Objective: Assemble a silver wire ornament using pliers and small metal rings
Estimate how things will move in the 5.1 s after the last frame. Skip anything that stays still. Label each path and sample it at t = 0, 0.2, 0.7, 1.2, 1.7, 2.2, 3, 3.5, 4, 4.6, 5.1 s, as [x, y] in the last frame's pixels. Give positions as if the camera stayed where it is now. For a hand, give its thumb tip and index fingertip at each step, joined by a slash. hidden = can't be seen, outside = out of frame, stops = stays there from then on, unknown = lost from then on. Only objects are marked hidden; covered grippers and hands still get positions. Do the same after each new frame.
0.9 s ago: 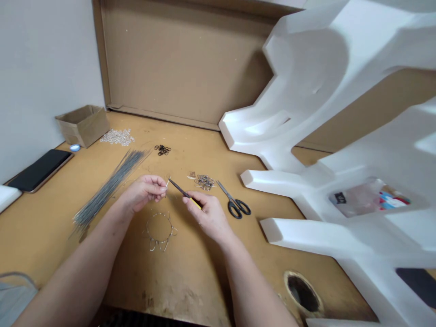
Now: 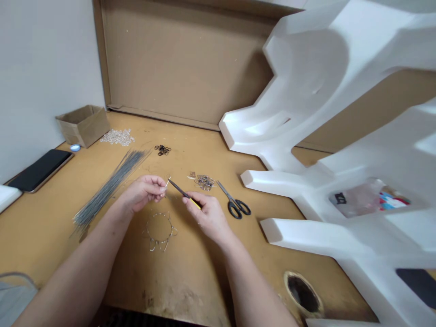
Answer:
yellow-handled pliers: [186, 195] [185, 195] [182, 196] [187, 194] [182, 198] [182, 198] [179, 198] [180, 198] [195, 198] [195, 210] [195, 210]
short silver wire piece: [167, 184] [166, 184] [163, 185] [164, 185] [165, 184] [166, 184] [163, 187] [163, 186] [168, 184] [178, 196] [185, 196]
left hand: [168, 191]/[163, 188] [166, 192]/[162, 189] [164, 191]/[159, 188] [166, 188]/[162, 185] [167, 188]/[162, 185] [168, 190]/[164, 187] [160, 193]/[159, 189] [162, 191]/[159, 188] [167, 191]/[166, 186] [176, 202]/[173, 197] [180, 199]/[181, 194]
right hand: [183, 197]/[180, 203] [184, 197]/[179, 202] [181, 197]/[181, 196] [183, 195]/[180, 198] [183, 197]/[177, 204] [184, 196]/[179, 204] [178, 200]/[178, 214] [177, 200]/[180, 215] [193, 201]/[194, 199] [182, 198]/[178, 199] [189, 193]/[189, 200]

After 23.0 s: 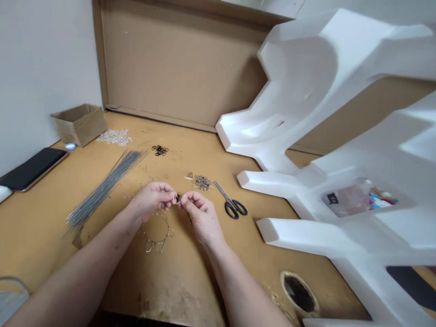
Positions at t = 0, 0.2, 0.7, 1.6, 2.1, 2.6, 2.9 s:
short silver wire piece: [178, 200] [178, 201] [175, 198] [171, 210] stops
left hand: [178, 195]/[174, 197] [177, 198]/[174, 199] [176, 192]/[174, 193] [151, 214]/[157, 215] [154, 211]/[157, 213] stops
right hand: [181, 198]/[182, 202] [180, 199]/[181, 204] [176, 197]/[178, 200] [173, 208]/[173, 212] [175, 210]/[174, 215] [177, 211]/[176, 215] [173, 212]/[173, 215]

